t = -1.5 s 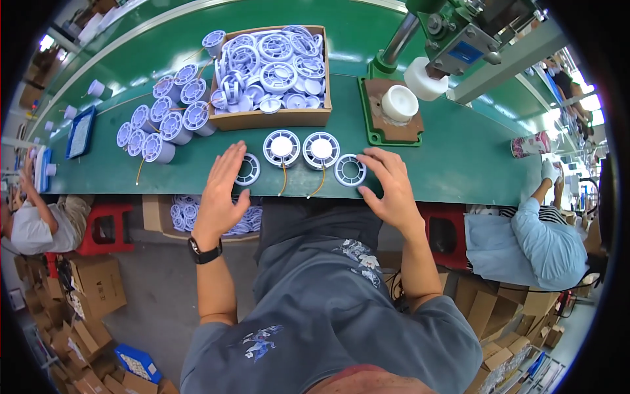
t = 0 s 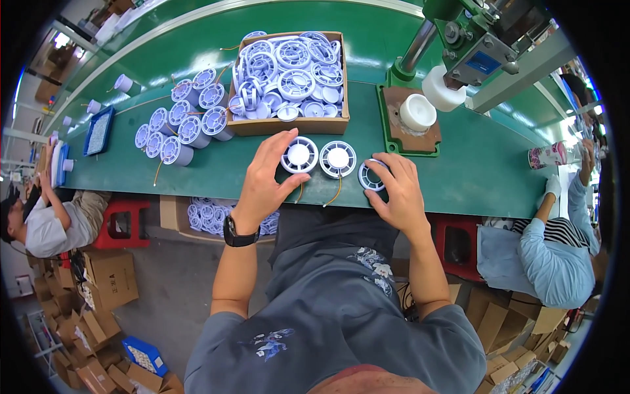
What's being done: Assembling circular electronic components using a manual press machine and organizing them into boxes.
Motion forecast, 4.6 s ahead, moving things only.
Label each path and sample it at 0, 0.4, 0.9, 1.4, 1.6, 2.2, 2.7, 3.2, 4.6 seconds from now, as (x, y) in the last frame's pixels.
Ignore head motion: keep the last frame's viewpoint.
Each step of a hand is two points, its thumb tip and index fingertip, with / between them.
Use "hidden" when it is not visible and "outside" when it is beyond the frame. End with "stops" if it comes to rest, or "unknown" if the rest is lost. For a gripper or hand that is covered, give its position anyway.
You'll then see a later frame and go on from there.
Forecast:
lavender plastic spoked ring cap: (298, 155) (296, 157) (268, 157) stops
lavender plastic spoked ring cap: (373, 175) (373, 175) (339, 156) (339, 158) (339, 160) (344, 173) (330, 189) (322, 195) (351, 170)
round lavender housing with wire: (299, 157) (297, 157) (269, 158) stops
round lavender housing with wire: (338, 159) (338, 159) (338, 159) (338, 161) (338, 163) (351, 170) stops
left hand: (307, 176)/(297, 132) (305, 176)/(287, 129) (281, 175)/(255, 133) (266, 192)/(236, 157) (329, 193)/(308, 151) (353, 189)/(335, 138) (341, 187)/(328, 149) (314, 191)/(301, 168) (352, 190)/(340, 143)
right hand: (371, 192)/(370, 165) (376, 193)/(374, 164) (339, 178)/(341, 138) (342, 179)/(337, 138) (341, 183)/(339, 140) (356, 195)/(358, 159) (359, 199)/(369, 174) (340, 215)/(347, 194) (352, 191)/(366, 146)

